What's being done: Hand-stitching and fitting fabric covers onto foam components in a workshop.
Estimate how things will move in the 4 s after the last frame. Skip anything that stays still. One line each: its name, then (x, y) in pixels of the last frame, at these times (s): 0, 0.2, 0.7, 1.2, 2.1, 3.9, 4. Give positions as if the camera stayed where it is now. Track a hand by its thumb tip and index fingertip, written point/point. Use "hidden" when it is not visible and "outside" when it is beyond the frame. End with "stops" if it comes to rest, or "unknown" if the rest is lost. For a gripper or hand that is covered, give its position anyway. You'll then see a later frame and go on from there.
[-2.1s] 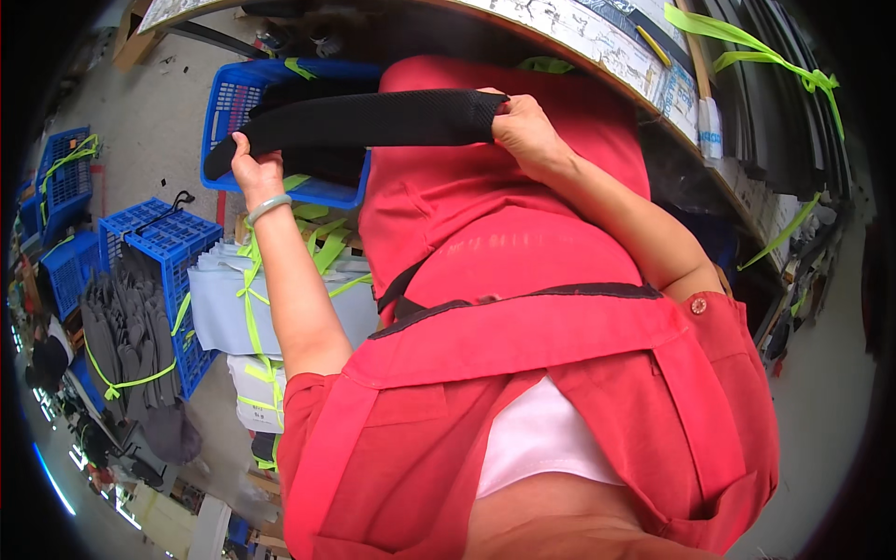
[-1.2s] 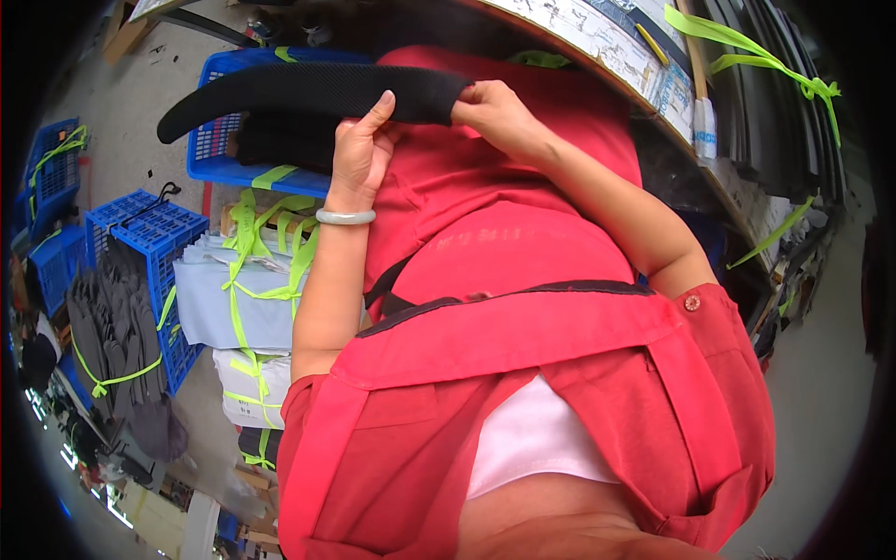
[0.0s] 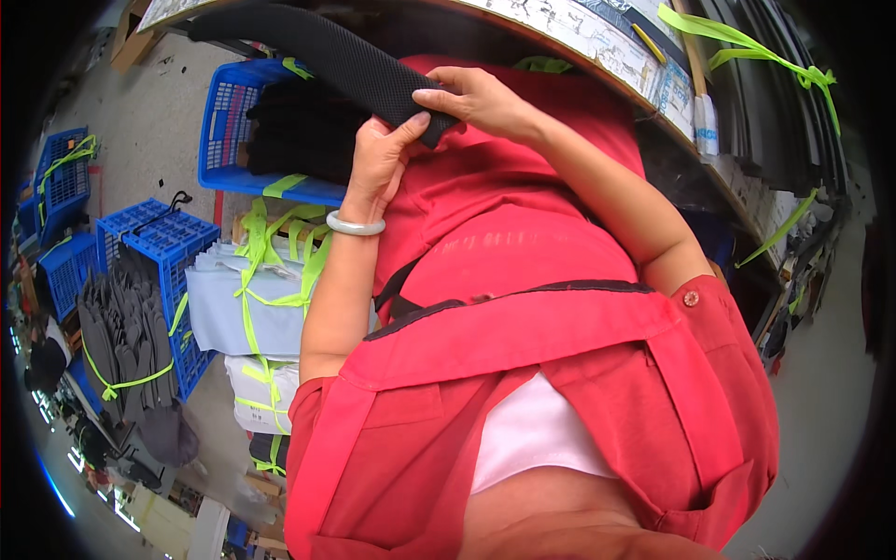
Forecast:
black padded strap: (333, 53) (330, 53) (338, 61) (315, 72) hidden hidden hidden
left hand: (424, 116)/(429, 103) (440, 128)/(430, 102) (368, 99)/(382, 95) (394, 121)/(401, 113) (385, 181)/(390, 178) (445, 477)/(487, 441) (309, 514)/(411, 478)
right hand: (420, 99)/(428, 103) (427, 107)/(434, 104) (420, 116)/(432, 119) (385, 106)/(394, 104) (399, 108)/(393, 111) (467, 124)/(455, 122) (469, 123)/(457, 121)

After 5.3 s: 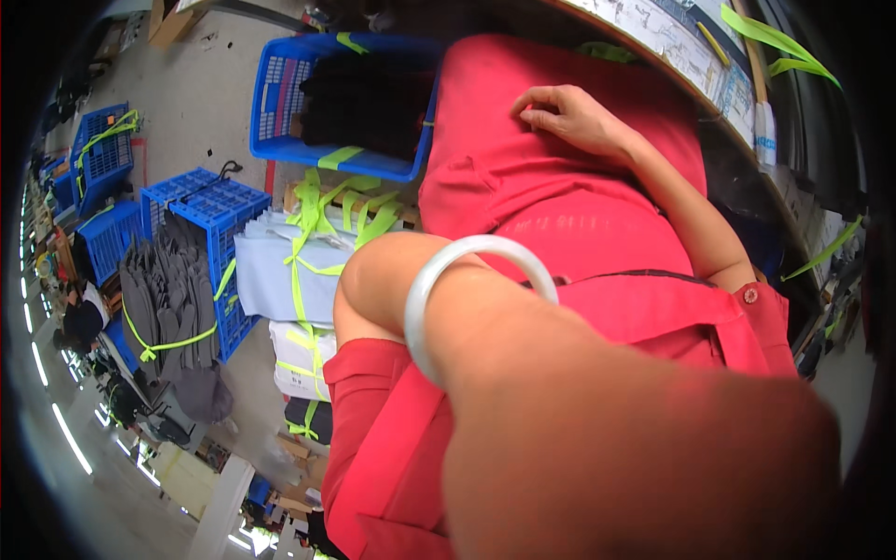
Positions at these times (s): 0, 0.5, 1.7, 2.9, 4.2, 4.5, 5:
red and black fabric strap cover: hidden outside hidden (660, 16) (766, 66) (756, 77) (293, 119)
gray foam strip: hidden hidden (788, 90) (624, 57) (625, 129) (621, 125) (617, 138)
left hand: outside/(682, 553) (546, 51)/(554, 94) unknown
right hand: (526, 116)/(518, 115) outside (803, 157)/(818, 150) (724, 255)/(704, 201) (517, 13)/(504, 11) (502, 44)/(514, 41) (521, 76)/(523, 70)

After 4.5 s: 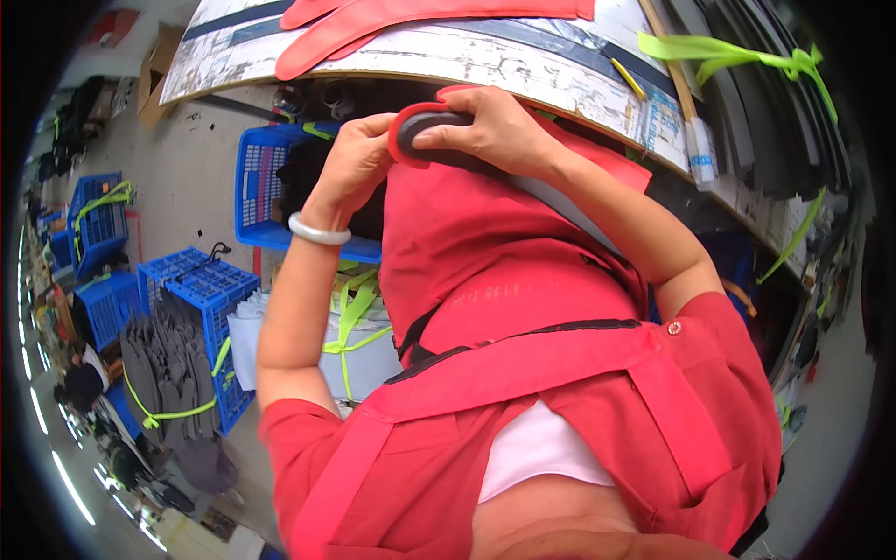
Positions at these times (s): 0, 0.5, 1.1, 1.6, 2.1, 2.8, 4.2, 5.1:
red and black fabric strap cover: (581, 150) (441, 141) (552, 152) (553, 162) (398, 100) (412, 127) (391, 131) (366, 129)
gray foam strip: (539, 193) (541, 204) (523, 215) (528, 213) (532, 196) (439, 164) (454, 178) (490, 203)
left hand: (404, 122)/(422, 113) (438, 149)/(456, 144) (419, 175)/(439, 161) (419, 167)/(418, 151) (397, 152)/(407, 127) (395, 114)/(425, 101) (419, 118)/(428, 113) (413, 119)/(430, 116)
right hand: (421, 141)/(437, 132) (448, 162)/(454, 153) (425, 187)/(439, 185) (439, 168)/(439, 166) (413, 111)/(407, 94) (434, 134)/(423, 84) (466, 187)/(440, 157) (461, 182)/(435, 162)

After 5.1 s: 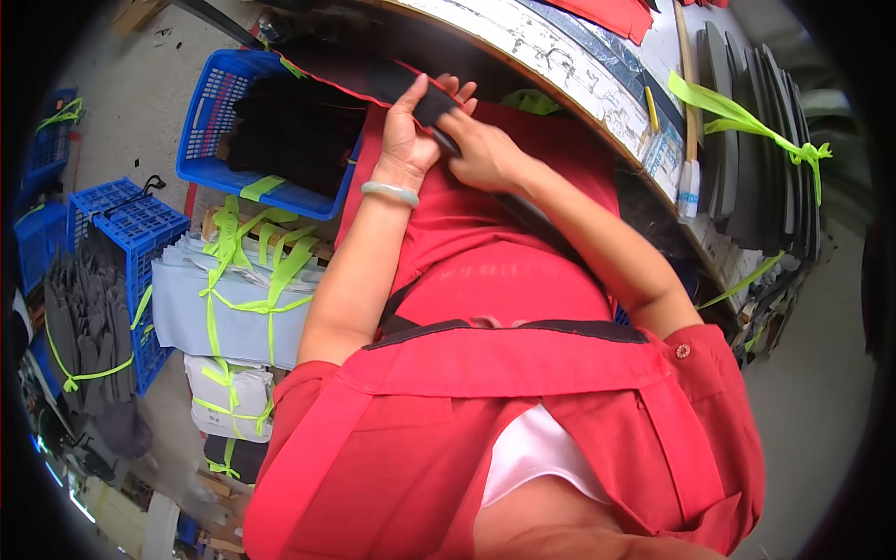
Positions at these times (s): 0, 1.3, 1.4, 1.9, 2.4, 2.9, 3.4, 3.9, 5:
red and black fabric strap cover: (367, 73) (376, 74) (382, 73) (375, 72) (366, 72) (379, 71) (393, 67) stops
gray foam strip: (483, 185) (433, 139) (452, 155) (483, 184) (446, 154) (500, 194) (445, 141) (447, 151) (450, 157)
left hand: (423, 76)/(441, 77) (425, 81)/(444, 74) (424, 75)/(441, 71) (427, 83)/(440, 79) (418, 86)/(422, 81) (424, 73)/(431, 77) (425, 72)/(447, 79) (426, 75)/(443, 72) (416, 72)/(432, 74)
right hand: (457, 155)/(433, 127) (449, 154)/(425, 117) (462, 167)/(436, 131) (447, 144)/(428, 116) (458, 172)/(439, 138) (446, 148)/(430, 121) (462, 155)/(433, 119) (463, 166)/(437, 124) (468, 171)/(451, 144)

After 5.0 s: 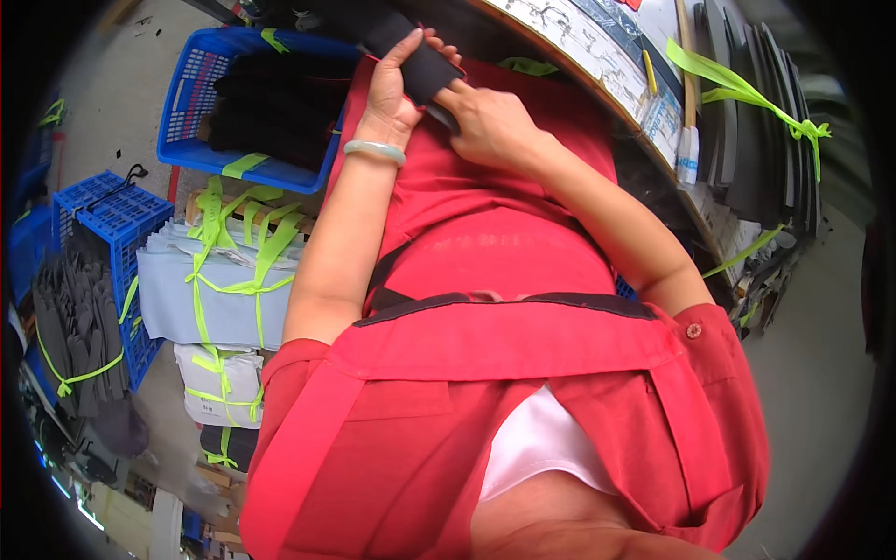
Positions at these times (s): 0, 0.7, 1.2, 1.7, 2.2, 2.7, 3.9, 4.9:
red and black fabric strap cover: (385, 31) (395, 42) (403, 57) (287, 38) outside outside (247, 54) (310, 45)
gray foam strip: (441, 116) (427, 97) (416, 95) (370, 121) hidden hidden hidden hidden
left hand: (406, 32)/(422, 35) (411, 31)/(435, 35) (406, 38)/(419, 35) (354, 79)/(364, 63) (488, 85)/(511, 106) (488, 152)/(473, 190) (328, 55)/(340, 48) (380, 44)/(369, 39)
right hand: (460, 130)/(443, 104) (455, 99)/(421, 74) (460, 111)/(432, 93) (431, 122)/(408, 111) outside outside (404, 179)/(414, 189) (418, 74)/(420, 75)

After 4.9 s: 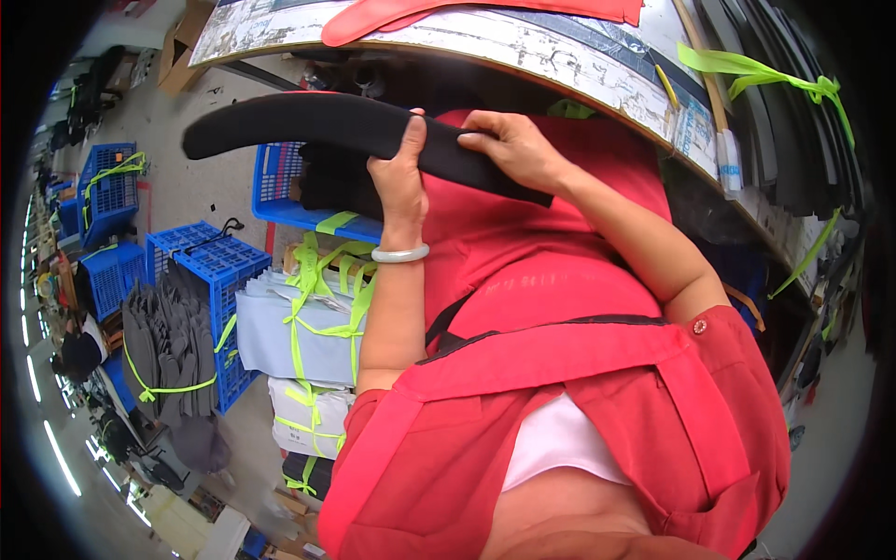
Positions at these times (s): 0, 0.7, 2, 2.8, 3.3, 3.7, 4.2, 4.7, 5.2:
red and black fabric strap cover: (367, 126) (430, 155) (445, 267) (451, 264) (469, 249) (469, 240) (461, 249) (471, 242) (464, 245)
yellow-handled awl: (666, 87) (666, 87) (666, 87) (666, 87) (631, 106) (590, 130) (520, 174) (522, 163) (516, 190)
left hand: (422, 119)/(414, 115) (355, 117)/(365, 118) (480, 173)/(480, 182) (497, 169)/(495, 173) (500, 161)/(509, 157) (490, 168)/(496, 162) (494, 185)/(499, 176) (488, 165)/(498, 158) (497, 208)/(501, 196)
right hand: (460, 140)/(464, 139) (481, 159)/(490, 153) (466, 112)/(468, 136) (480, 144)/(486, 142) (634, 54)/(647, 55) (544, 148)/(534, 147) (525, 183)/(520, 177) (525, 166)/(520, 185) (528, 196)/(524, 193)

